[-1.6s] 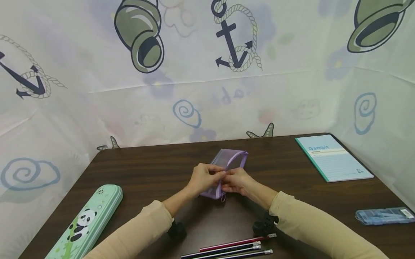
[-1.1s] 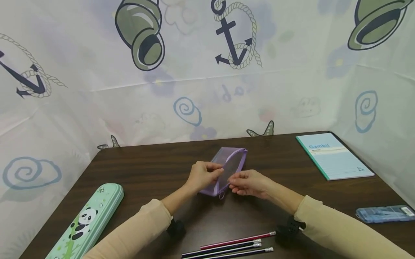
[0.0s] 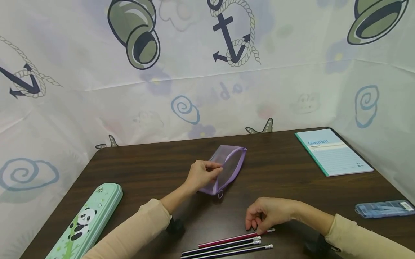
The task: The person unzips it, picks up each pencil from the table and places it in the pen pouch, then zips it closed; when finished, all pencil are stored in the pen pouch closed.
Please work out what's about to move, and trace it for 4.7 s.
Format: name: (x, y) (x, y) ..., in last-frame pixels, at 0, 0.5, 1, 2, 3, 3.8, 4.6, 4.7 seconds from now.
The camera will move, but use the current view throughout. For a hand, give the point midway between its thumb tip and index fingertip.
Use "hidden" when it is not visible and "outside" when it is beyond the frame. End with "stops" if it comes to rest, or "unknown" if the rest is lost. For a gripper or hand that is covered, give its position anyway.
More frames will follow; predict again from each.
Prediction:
red pencil: (237, 238) (230, 236) (228, 236) (241, 185) (222, 170) hidden hidden hidden
right hand: (247, 232) (244, 230) (244, 229) (236, 193) (215, 176) (215, 173) (236, 237) (236, 240)

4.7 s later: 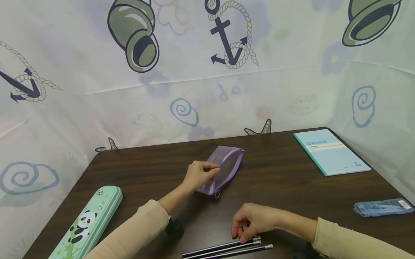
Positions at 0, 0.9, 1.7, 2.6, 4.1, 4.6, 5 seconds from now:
black and silver striped pencil: (221, 247) (219, 244) (242, 190) (226, 173) hidden hidden hidden
right hand: (233, 240) (233, 237) (242, 200) (220, 174) (221, 188) (233, 236) (235, 245)

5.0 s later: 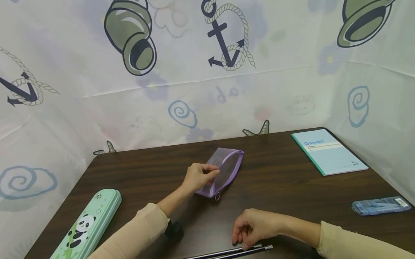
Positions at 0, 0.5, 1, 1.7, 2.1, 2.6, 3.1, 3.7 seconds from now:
black and silver striped pencil: (224, 253) (223, 253) (228, 255) (228, 209) (240, 195) (226, 175) (222, 173) hidden
right hand: (235, 246) (233, 248) (234, 250) (237, 222) (237, 202) (220, 178) (216, 176) (213, 180)

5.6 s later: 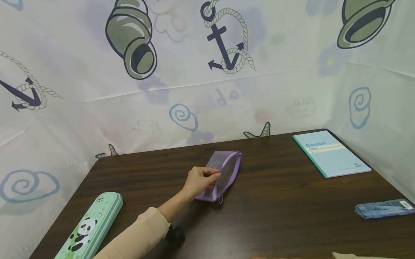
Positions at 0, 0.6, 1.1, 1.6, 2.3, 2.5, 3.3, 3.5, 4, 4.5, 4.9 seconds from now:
black and silver striped pencil: hidden hidden hidden (244, 195) (227, 180) (224, 181) hidden hidden hidden hidden hidden

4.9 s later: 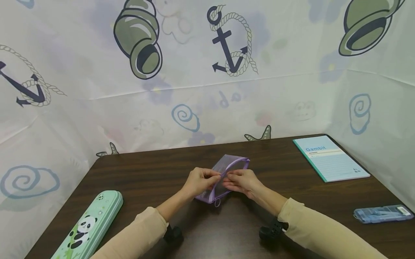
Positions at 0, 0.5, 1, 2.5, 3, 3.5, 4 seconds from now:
purple mesh zipper pouch: (224, 178) (223, 178) (223, 180) (225, 177) (228, 175) (226, 179) (234, 175)
left hand: (215, 176) (211, 176) (208, 178) (191, 184) (194, 180) (196, 180) (201, 178)
right hand: (223, 175) (239, 161) (241, 167) (248, 169) (251, 170) (245, 169) (222, 186)

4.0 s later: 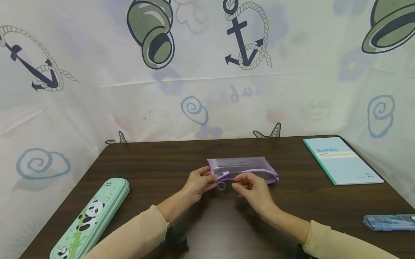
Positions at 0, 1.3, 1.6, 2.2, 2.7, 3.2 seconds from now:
purple mesh zipper pouch: (242, 170) (242, 169) (241, 169) (234, 168) stops
left hand: (209, 172) (210, 172) (208, 171) (203, 171) (200, 170) (199, 171)
right hand: (230, 181) (227, 181) (233, 180) (250, 175) (262, 172) (264, 173)

